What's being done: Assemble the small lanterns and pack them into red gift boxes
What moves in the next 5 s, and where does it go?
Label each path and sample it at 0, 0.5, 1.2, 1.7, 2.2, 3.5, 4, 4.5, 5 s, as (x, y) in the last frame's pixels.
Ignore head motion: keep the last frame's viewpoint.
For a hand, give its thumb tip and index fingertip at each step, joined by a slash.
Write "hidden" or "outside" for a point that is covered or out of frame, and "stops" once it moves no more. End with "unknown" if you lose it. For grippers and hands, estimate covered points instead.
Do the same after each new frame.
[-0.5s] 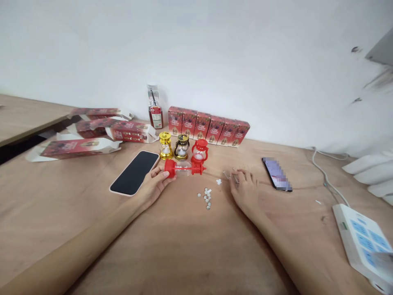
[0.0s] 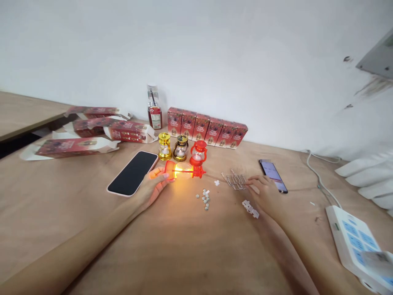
small red lantern: (184, 171) (183, 170) (182, 168) (181, 169) (181, 168) (167, 169) (167, 168) (170, 171) (170, 173)
bent metal wire handle: hidden hidden hidden (234, 178) (233, 179) (197, 200) (190, 205) (189, 220) (187, 225)
left hand: (171, 174)/(169, 170) (171, 173)/(169, 171) (170, 172)/(165, 171) (169, 168)/(164, 171) (169, 168)/(165, 171) (155, 165)/(167, 168) (154, 164)/(167, 171) (162, 164)/(167, 171) (162, 164)/(166, 172)
right hand: (247, 184)/(246, 186) (239, 189)/(239, 193) (242, 186)/(242, 189) (248, 168)/(249, 170) (246, 166)/(248, 168) (197, 192)/(197, 194) (188, 219)/(185, 188) (178, 234)/(181, 196) (190, 238)/(170, 213)

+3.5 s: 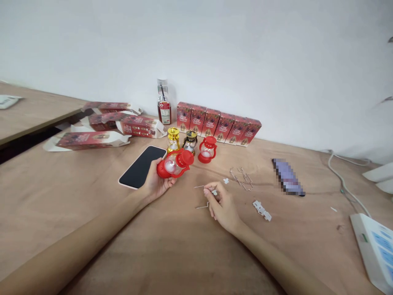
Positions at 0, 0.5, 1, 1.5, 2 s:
small red lantern: (175, 164) (175, 163) (178, 166) (178, 168) (183, 172)
bent metal wire handle: (205, 197) (197, 202) (197, 216) (194, 222) (196, 222)
left hand: (163, 160)/(175, 163) (162, 158)/(175, 166) (170, 158)/(175, 166) (170, 158)/(174, 167) (176, 167)/(176, 169)
right hand: (205, 189)/(205, 191) (195, 216)/(193, 184) (185, 230)/(189, 192) (197, 234)/(178, 208) (186, 237)/(181, 204)

